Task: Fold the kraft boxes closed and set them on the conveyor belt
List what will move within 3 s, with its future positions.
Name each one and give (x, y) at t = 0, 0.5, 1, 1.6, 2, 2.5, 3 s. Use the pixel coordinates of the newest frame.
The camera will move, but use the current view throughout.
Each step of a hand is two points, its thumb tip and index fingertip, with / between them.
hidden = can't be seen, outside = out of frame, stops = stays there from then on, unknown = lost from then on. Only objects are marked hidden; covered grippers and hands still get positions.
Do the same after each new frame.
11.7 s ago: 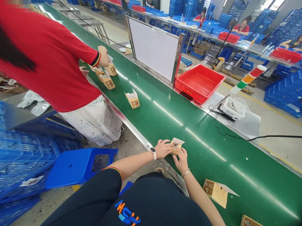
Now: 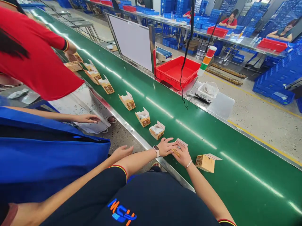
small kraft box: (179, 149) (187, 154) (197, 162) (214, 178) stops
small kraft box: (157, 131) (157, 131) (157, 131) (157, 131) (157, 131) (182, 151) (186, 158)
left hand: (174, 152)/(177, 147) (177, 157)/(181, 152) (175, 150)/(174, 145) (164, 146)/(163, 143) (167, 150)/(164, 141) (177, 153)/(179, 151) (184, 153)/(183, 150)
right hand: (172, 153)/(171, 149) (181, 162)/(182, 155) (187, 161)/(192, 162) (195, 172)/(203, 171) (174, 159)/(178, 149) (177, 154)/(176, 152) (186, 156)/(188, 156)

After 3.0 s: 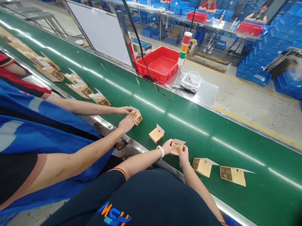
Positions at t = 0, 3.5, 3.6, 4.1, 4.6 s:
small kraft box: (176, 148) (208, 160) (208, 160) hidden hidden
left hand: (176, 144)/(175, 141) (172, 166)/(172, 166) stops

